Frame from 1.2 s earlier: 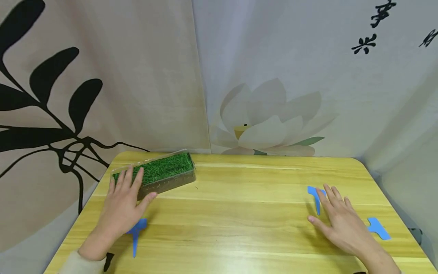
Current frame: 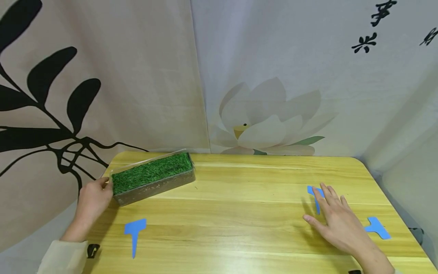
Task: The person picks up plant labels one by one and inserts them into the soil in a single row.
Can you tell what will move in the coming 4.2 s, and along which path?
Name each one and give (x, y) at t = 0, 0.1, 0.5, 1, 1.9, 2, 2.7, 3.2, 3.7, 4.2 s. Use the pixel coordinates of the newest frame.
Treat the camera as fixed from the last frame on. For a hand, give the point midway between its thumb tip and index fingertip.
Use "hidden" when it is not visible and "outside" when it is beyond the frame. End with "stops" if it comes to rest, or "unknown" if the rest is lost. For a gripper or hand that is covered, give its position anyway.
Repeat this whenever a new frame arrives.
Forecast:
clear planter box with green turf: (153, 177) (153, 177) (152, 177) (160, 178) (175, 181) (177, 181) (189, 184) (189, 185) (193, 186) (201, 188)
left hand: (108, 180) (108, 181) (108, 182) (115, 181) (133, 181) (134, 181) (146, 183) (146, 183) (150, 183) (158, 185)
right hand: (306, 200) (305, 199) (298, 193) (282, 190) (263, 191) (260, 191) (238, 183) (227, 180) (230, 183) (238, 186)

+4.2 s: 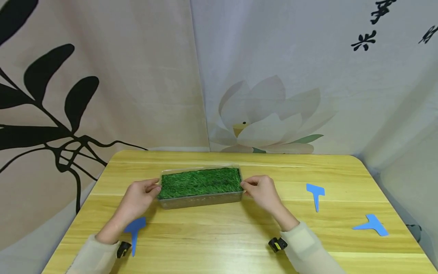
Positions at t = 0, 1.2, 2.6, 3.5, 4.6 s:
clear planter box with green turf: (201, 186) (220, 194) (237, 210) (243, 219) (243, 220)
left hand: (158, 184) (175, 189) (191, 204) (196, 213) (195, 213)
right hand: (238, 184) (260, 195) (281, 214) (288, 224) (287, 222)

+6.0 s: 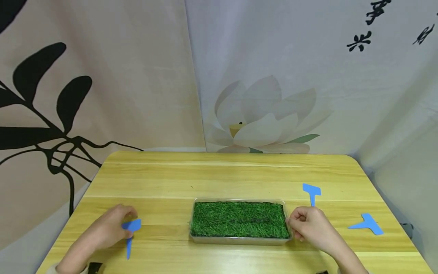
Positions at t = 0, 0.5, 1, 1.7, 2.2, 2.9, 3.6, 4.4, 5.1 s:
blue T-shaped plant label: (130, 231) (130, 232) (130, 230) (130, 225) (139, 216) (153, 198) (166, 194) (179, 198) (191, 203)
left hand: (135, 224) (131, 227) (130, 228) (132, 219) (137, 213) (146, 195) (156, 192) (171, 197) (182, 202)

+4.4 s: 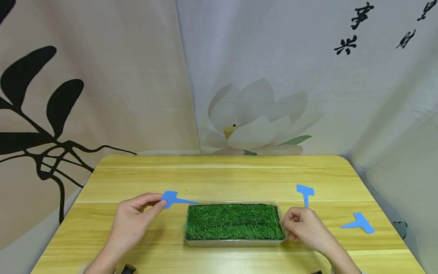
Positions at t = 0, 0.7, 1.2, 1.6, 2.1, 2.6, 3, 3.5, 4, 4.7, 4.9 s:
blue T-shaped plant label: (173, 200) (185, 205) (193, 212) (195, 215) (196, 216) (197, 217) (201, 219) (204, 220) stops
left hand: (164, 200) (176, 205) (185, 211) (188, 214) (188, 215) (190, 215) (196, 216) (200, 217) (203, 217) (200, 212) (190, 204)

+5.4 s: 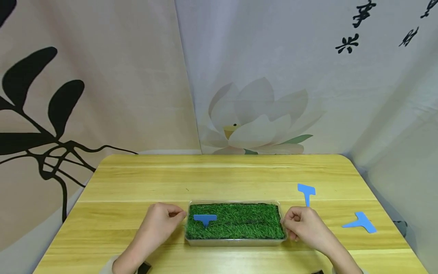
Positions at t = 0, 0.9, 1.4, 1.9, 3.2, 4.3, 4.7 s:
right hand: (280, 224) (280, 224) (283, 212) (307, 195) (357, 217) unknown

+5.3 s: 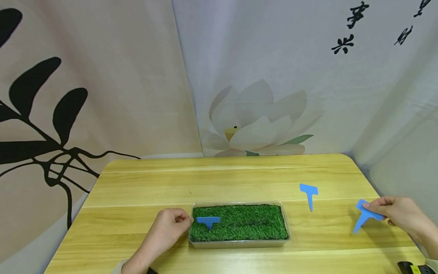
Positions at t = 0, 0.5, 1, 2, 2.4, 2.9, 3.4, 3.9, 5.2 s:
blue T-shaped plant label: (368, 214) (354, 199) (341, 186) (307, 186) (293, 190) (278, 196) (264, 204) (255, 211) (249, 218)
right hand: (362, 206) (355, 193) (345, 184) (316, 184) (300, 189) (284, 195) (270, 203) (259, 209) (250, 216)

